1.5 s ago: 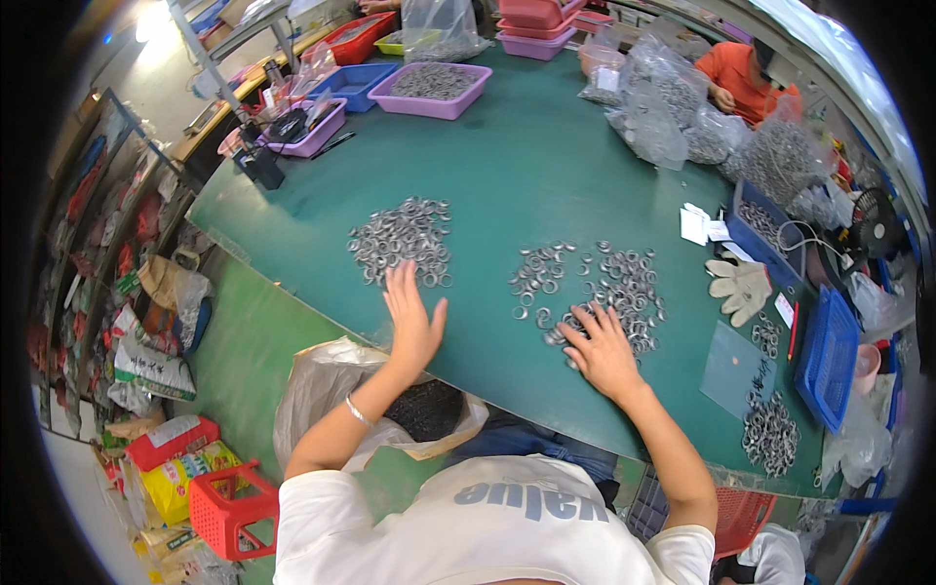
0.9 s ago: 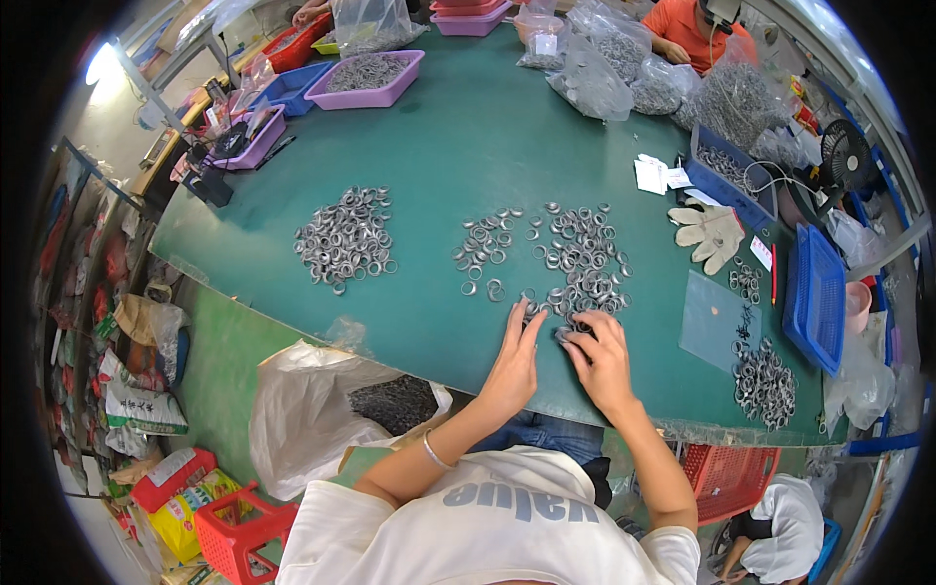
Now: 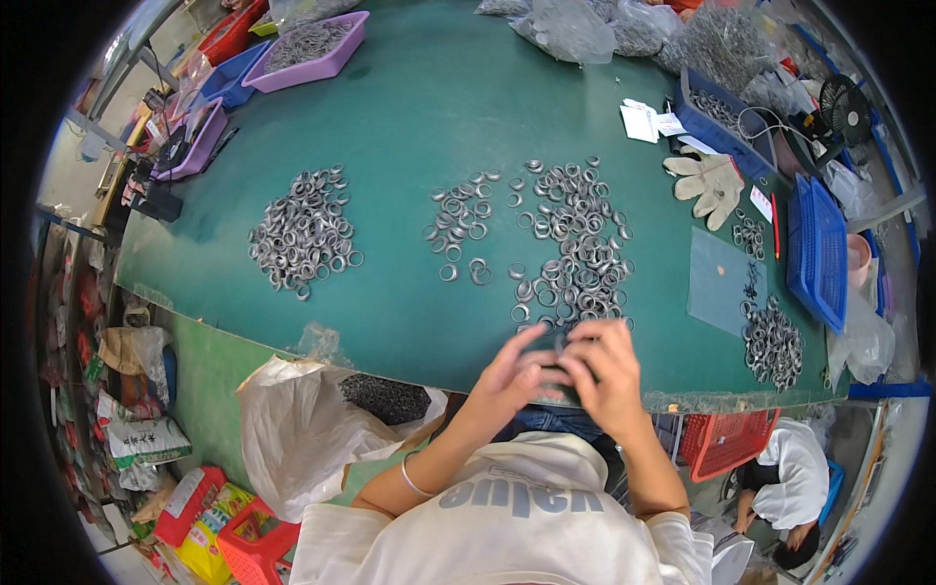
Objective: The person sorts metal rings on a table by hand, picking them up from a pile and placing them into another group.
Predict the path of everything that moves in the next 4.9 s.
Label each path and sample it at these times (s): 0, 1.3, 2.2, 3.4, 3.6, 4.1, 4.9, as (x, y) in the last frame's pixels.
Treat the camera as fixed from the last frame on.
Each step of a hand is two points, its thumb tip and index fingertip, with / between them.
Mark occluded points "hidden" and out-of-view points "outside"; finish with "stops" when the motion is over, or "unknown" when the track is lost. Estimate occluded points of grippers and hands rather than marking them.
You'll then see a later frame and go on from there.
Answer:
bunch of metal rings: hidden (536, 366) (566, 377) (550, 373) (554, 375) (557, 386) (552, 386)
silver metal ring: hidden hidden hidden (615, 331) (614, 349) (575, 361) hidden
left hand: (537, 366)/(553, 342) (539, 350)/(555, 335) (571, 360)/(587, 358) (564, 355)/(584, 350) (568, 341)/(588, 347) (576, 359)/(592, 360) (574, 355)/(589, 356)
right hand: (564, 363)/(570, 353) (573, 347)/(576, 332) (585, 374)/(587, 362) (616, 346)/(623, 336) (626, 344)/(614, 347) (613, 373)/(619, 352) (631, 331)/(640, 326)

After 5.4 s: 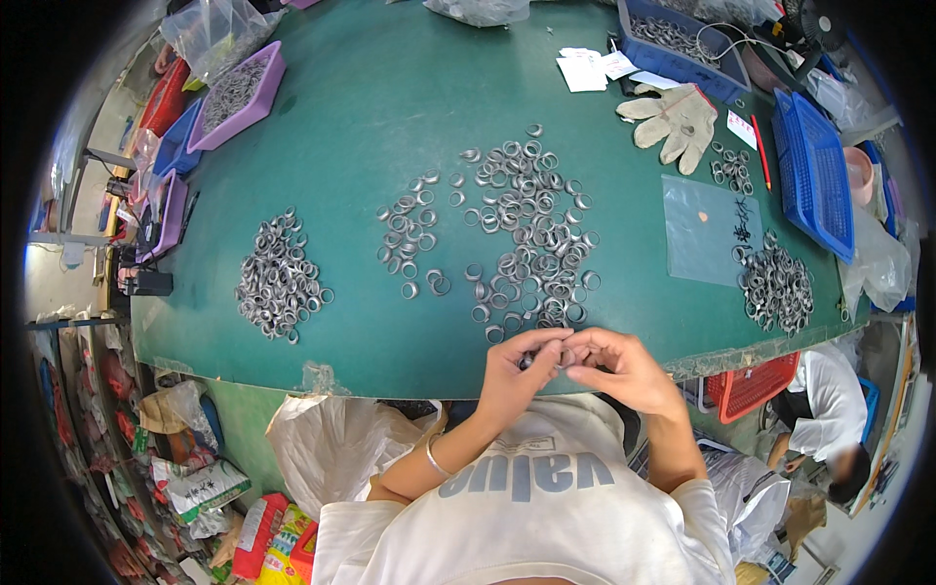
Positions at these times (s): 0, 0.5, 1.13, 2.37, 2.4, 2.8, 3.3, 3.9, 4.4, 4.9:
bunch of metal rings: (528, 360) (527, 367) (521, 372) (524, 381) (529, 380) (529, 352) (533, 366) (289, 280) hidden hidden
left hand: (560, 346)/(563, 324) (533, 329)/(557, 330) (530, 337)/(551, 335) (544, 352)/(561, 347) (544, 350)/(561, 347) (554, 352)/(556, 327) (536, 344)/(553, 332) (299, 288)/(300, 272) (338, 301)/(329, 279) (497, 347)/(503, 323)
right hand: (569, 370)/(560, 349) (595, 288)/(597, 281) (579, 314)/(585, 295) (591, 322)/(591, 304) (593, 320)/(593, 303) (566, 339)/(560, 332) (544, 367)/(551, 352) (529, 325)/(534, 289) (523, 278)/(518, 262) (503, 348)/(506, 350)

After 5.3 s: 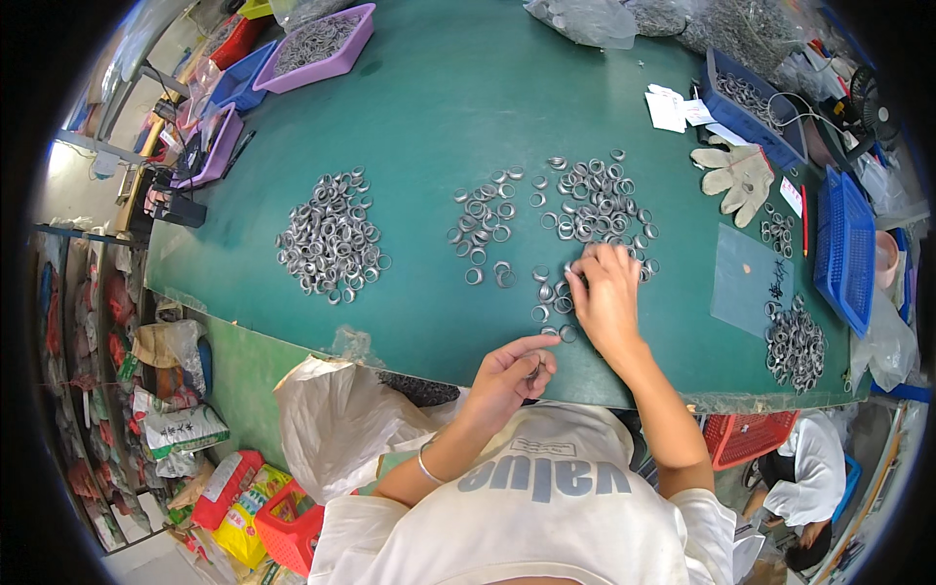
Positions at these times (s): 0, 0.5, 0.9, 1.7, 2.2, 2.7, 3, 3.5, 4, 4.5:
bunch of metal rings: (534, 371) (537, 379) (544, 362) (547, 366) (557, 365) (560, 356) (562, 369) (559, 366) (574, 358) (554, 367)
left hand: (539, 351)/(556, 337) (545, 360)/(568, 349) (545, 344)/(562, 327) (554, 331)/(572, 328) (564, 347)/(576, 339) (565, 339)/(580, 331) (569, 349)/(583, 342) (571, 343)/(588, 340) (576, 334)/(589, 324) (566, 346)/(581, 331)
right hand: (572, 277)/(575, 273) (599, 283)/(605, 284) (568, 363)/(568, 352) (575, 350)/(576, 339) (613, 258)/(619, 252) (601, 322)/(599, 312) (631, 258)/(634, 259) (631, 278)/(636, 268) (593, 356)/(594, 345) (623, 312)/(630, 306)

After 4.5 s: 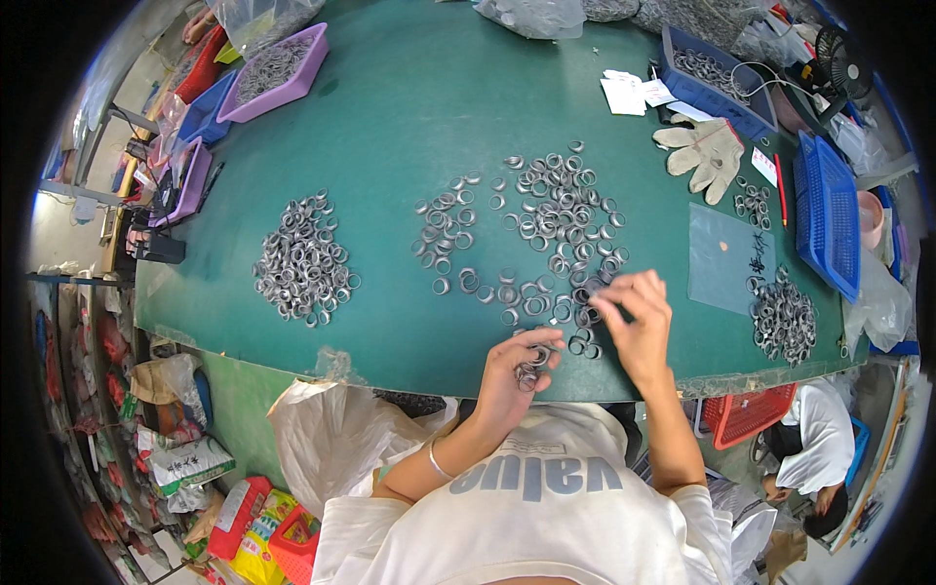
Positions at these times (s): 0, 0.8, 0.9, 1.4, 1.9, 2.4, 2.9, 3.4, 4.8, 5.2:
bunch of metal rings: (531, 367) (553, 361) (552, 366) (547, 369) (552, 368) (548, 366) (551, 365) (557, 360) (544, 359) (543, 361)
silver metal ring: hidden hidden hidden hidden hidden (615, 261) (603, 314) (572, 342) hidden hidden
left hand: (541, 345)/(555, 329) (563, 333)/(579, 331) (561, 333)/(576, 329) (562, 342)/(573, 335) (562, 332)/(577, 339) (562, 343)/(563, 335) (562, 333)/(574, 332) (559, 326)/(583, 335) (569, 358)/(579, 336) (571, 363)/(580, 338)
right hand: (596, 305)/(603, 299) (594, 329)/(597, 326) (581, 349)/(584, 346) (624, 282)/(618, 285) (578, 355)/(580, 349) (619, 266)/(621, 255) (595, 314)/(591, 302) (613, 293)/(610, 278) (580, 365)/(588, 355) (582, 368)/(590, 357)

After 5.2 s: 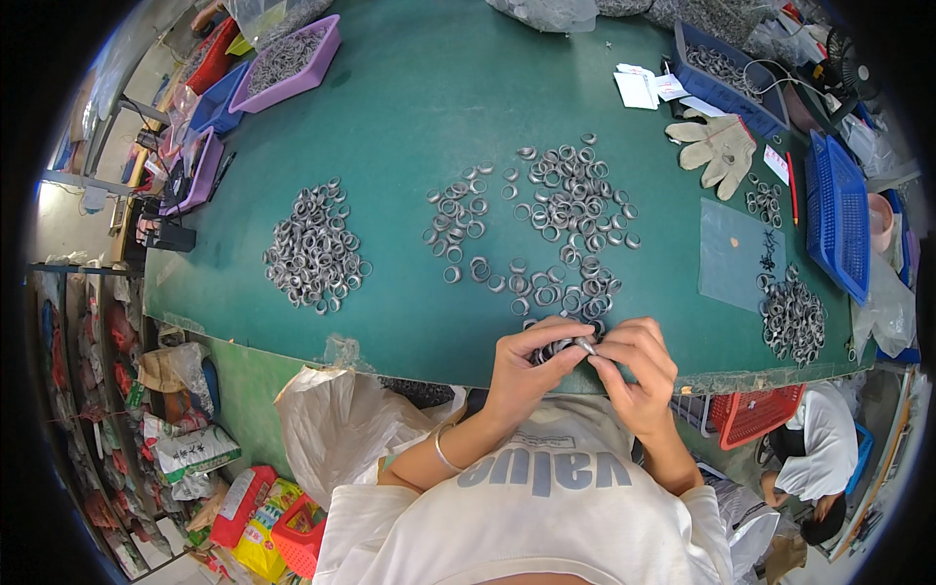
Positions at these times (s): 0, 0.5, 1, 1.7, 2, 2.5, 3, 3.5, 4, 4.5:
bunch of metal rings: (551, 351) (552, 353) (553, 353) (552, 356) (551, 355) (558, 342) (558, 339) (559, 322) (555, 315) (570, 335)
silver metal ring: (584, 345) (584, 347) (583, 349) (582, 351) (582, 350) (584, 342) (586, 336) (575, 317) hidden hidden
silver metal ring: hidden hidden hidden hidden hidden hidden (629, 211) (630, 209) (604, 268) (611, 325)
left hand: (579, 354)/(589, 329) (584, 358)/(591, 329) (583, 357)/(591, 330) (570, 340)/(588, 334) (568, 337)/(586, 332) (577, 343)/(586, 328) (575, 335)/(589, 325) (564, 307)/(579, 301) (560, 308)/(573, 298) (586, 330)/(595, 315)
right hand: (591, 359)/(598, 348) (593, 358)/(602, 353) (590, 366)/(596, 356) (584, 368)/(591, 358) (585, 362)/(592, 354) (584, 357)/(591, 349) (589, 350)/(594, 343) (633, 218)/(641, 201) (608, 281)/(611, 271) (599, 349)/(612, 333)

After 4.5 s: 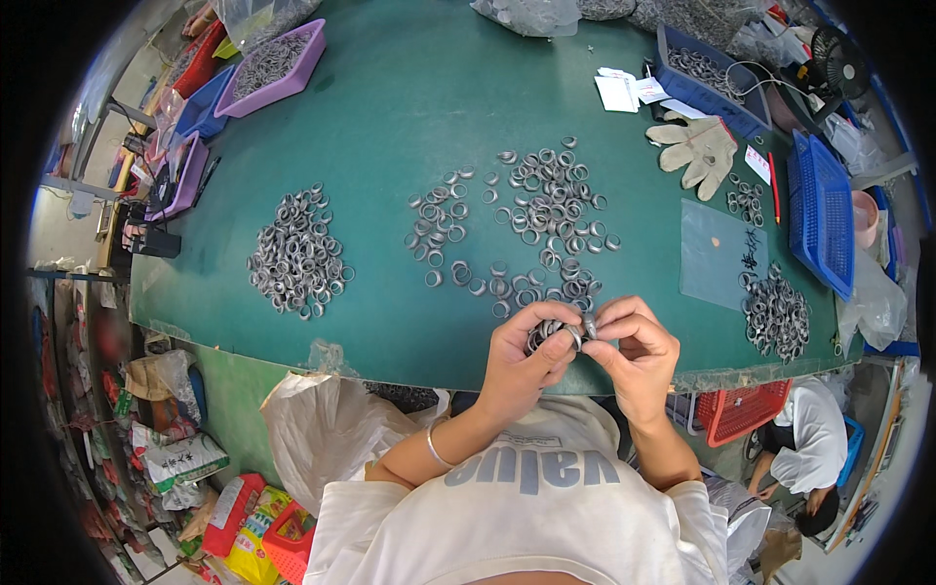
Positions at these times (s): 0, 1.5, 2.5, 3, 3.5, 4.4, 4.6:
bunch of metal rings: (550, 336) (543, 355) (539, 319) (530, 321) (514, 357) (527, 350) (499, 356)
silver metal ring: (589, 326) (599, 359) hidden hidden hidden hidden hidden
left hand: (566, 332)/(574, 317) (589, 376)/(585, 348) (558, 317)/(558, 302) (549, 309)/(556, 298) (523, 329)/(529, 313) (547, 356)/(555, 336) (517, 350)/(526, 337)
right hand: (579, 350)/(592, 334) (578, 383)/(591, 367) (564, 327)/(568, 320) (716, 100)/(719, 92) (610, 283)/(607, 264) (567, 344)/(565, 332) (562, 322)/(562, 308)

